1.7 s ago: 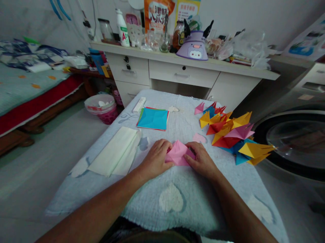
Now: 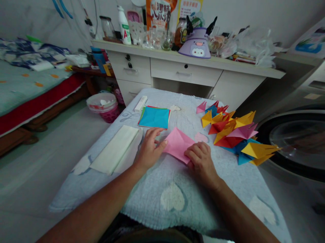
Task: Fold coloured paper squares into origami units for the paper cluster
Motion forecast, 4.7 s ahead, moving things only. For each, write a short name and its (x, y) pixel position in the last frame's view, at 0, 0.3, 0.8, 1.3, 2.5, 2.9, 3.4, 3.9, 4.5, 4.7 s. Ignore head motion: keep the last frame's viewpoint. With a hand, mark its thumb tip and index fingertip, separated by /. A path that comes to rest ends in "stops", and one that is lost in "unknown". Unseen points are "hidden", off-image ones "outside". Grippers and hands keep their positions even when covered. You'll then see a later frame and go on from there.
pink paper square: (179, 144) (179, 142) (181, 137) (180, 145) (175, 146) (175, 147) (176, 150) (175, 147) stops
left hand: (166, 142)/(165, 130) (177, 165)/(182, 154) (166, 153)/(172, 153) (168, 155)/(171, 154) (162, 159)/(162, 161) (161, 156)/(159, 159) (163, 162)/(168, 160) (168, 161)/(168, 162) (162, 157)/(161, 160) (159, 158)/(159, 160)
right hand: (188, 156)/(184, 156) (186, 155)/(182, 154) (194, 152)/(189, 145) (190, 159)/(184, 158) (183, 162)/(181, 161) (183, 159)/(184, 160) (186, 165)/(176, 160) (183, 162)/(180, 162) (184, 158)/(186, 162) (184, 159)/(188, 163)

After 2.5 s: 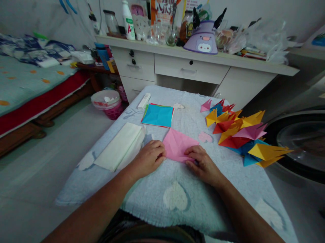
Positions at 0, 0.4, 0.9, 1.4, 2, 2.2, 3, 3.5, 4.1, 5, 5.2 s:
left hand: (165, 157)/(165, 159) (164, 154)/(162, 157) (166, 161)/(171, 159) (171, 159)/(170, 161) (165, 155)/(164, 158) (161, 156)/(162, 158) stops
right hand: (186, 161)/(184, 160) (186, 158)/(187, 160) (189, 165)/(179, 159) (186, 161)/(183, 161) (187, 157)/(190, 161) (187, 158)/(191, 162) (187, 155)/(193, 161) (189, 154)/(193, 159) (189, 153)/(193, 158) (189, 153)/(193, 158) (190, 153)/(193, 153)

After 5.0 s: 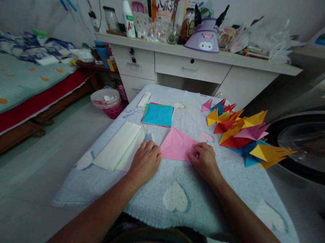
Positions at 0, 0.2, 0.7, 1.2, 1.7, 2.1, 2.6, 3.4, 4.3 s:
left hand: (160, 154)/(158, 157) (160, 155)/(158, 157) (160, 154)/(159, 157) (159, 153)/(161, 153) (176, 176)/(179, 164) (164, 181)/(166, 164) (164, 174)/(163, 163) (174, 172)/(178, 163) (174, 173)/(181, 163)
right hand: (189, 153)/(193, 158) (190, 153)/(193, 154) (187, 155)/(181, 155) (180, 156)/(182, 155) (181, 156)/(182, 154) (181, 156)/(182, 154) (181, 156)/(182, 154) (187, 155)/(194, 137) (193, 156)/(194, 140)

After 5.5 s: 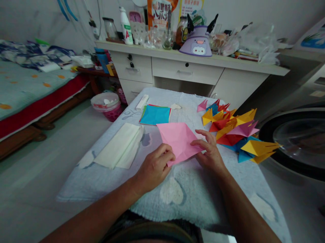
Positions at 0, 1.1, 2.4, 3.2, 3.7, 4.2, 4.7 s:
left hand: (166, 162)/(174, 163) (160, 157)/(164, 159) (160, 154)/(160, 157) (160, 154)/(160, 156) (160, 154)/(160, 154) (178, 171)/(183, 164) (177, 173)/(180, 161)
right hand: (195, 149)/(191, 145) (183, 162)/(177, 160) (185, 153)/(189, 158) (186, 151)/(190, 157) stops

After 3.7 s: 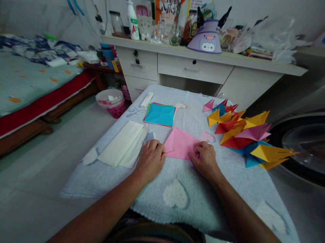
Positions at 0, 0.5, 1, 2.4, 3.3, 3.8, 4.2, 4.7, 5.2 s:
left hand: (164, 154)/(164, 154) (182, 173)/(187, 165) (181, 174)/(185, 162) (182, 174)/(185, 162) (179, 178)/(181, 164) (174, 182)/(177, 162) (168, 182)/(172, 161) (161, 182)/(164, 161) (174, 175)/(178, 168)
right hand: (190, 153)/(195, 158) (190, 152)/(195, 158) (192, 152)/(195, 156) (189, 155)/(183, 155) (185, 156)/(183, 156) stops

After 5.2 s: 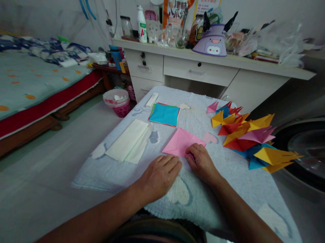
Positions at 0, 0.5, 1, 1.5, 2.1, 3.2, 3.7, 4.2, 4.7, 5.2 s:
pink paper square: (182, 142) (182, 142) (184, 143) (185, 143) (185, 143) (192, 143) (187, 144) stops
left hand: (177, 173)/(180, 166) (183, 173)/(183, 160) (181, 172)/(182, 160) (180, 173)/(182, 160) (179, 169)/(183, 161) (182, 159)/(189, 161) (169, 148)/(173, 150) (169, 150)/(170, 153) stops
right hand: (187, 155)/(186, 155) (185, 154)/(189, 143) (193, 154)/(201, 135) (199, 157)/(203, 136) (207, 149)/(209, 133) (206, 149)/(201, 142) (203, 157)/(195, 152) (194, 161)/(185, 156) (195, 158)/(188, 155) (192, 156)/(192, 157)

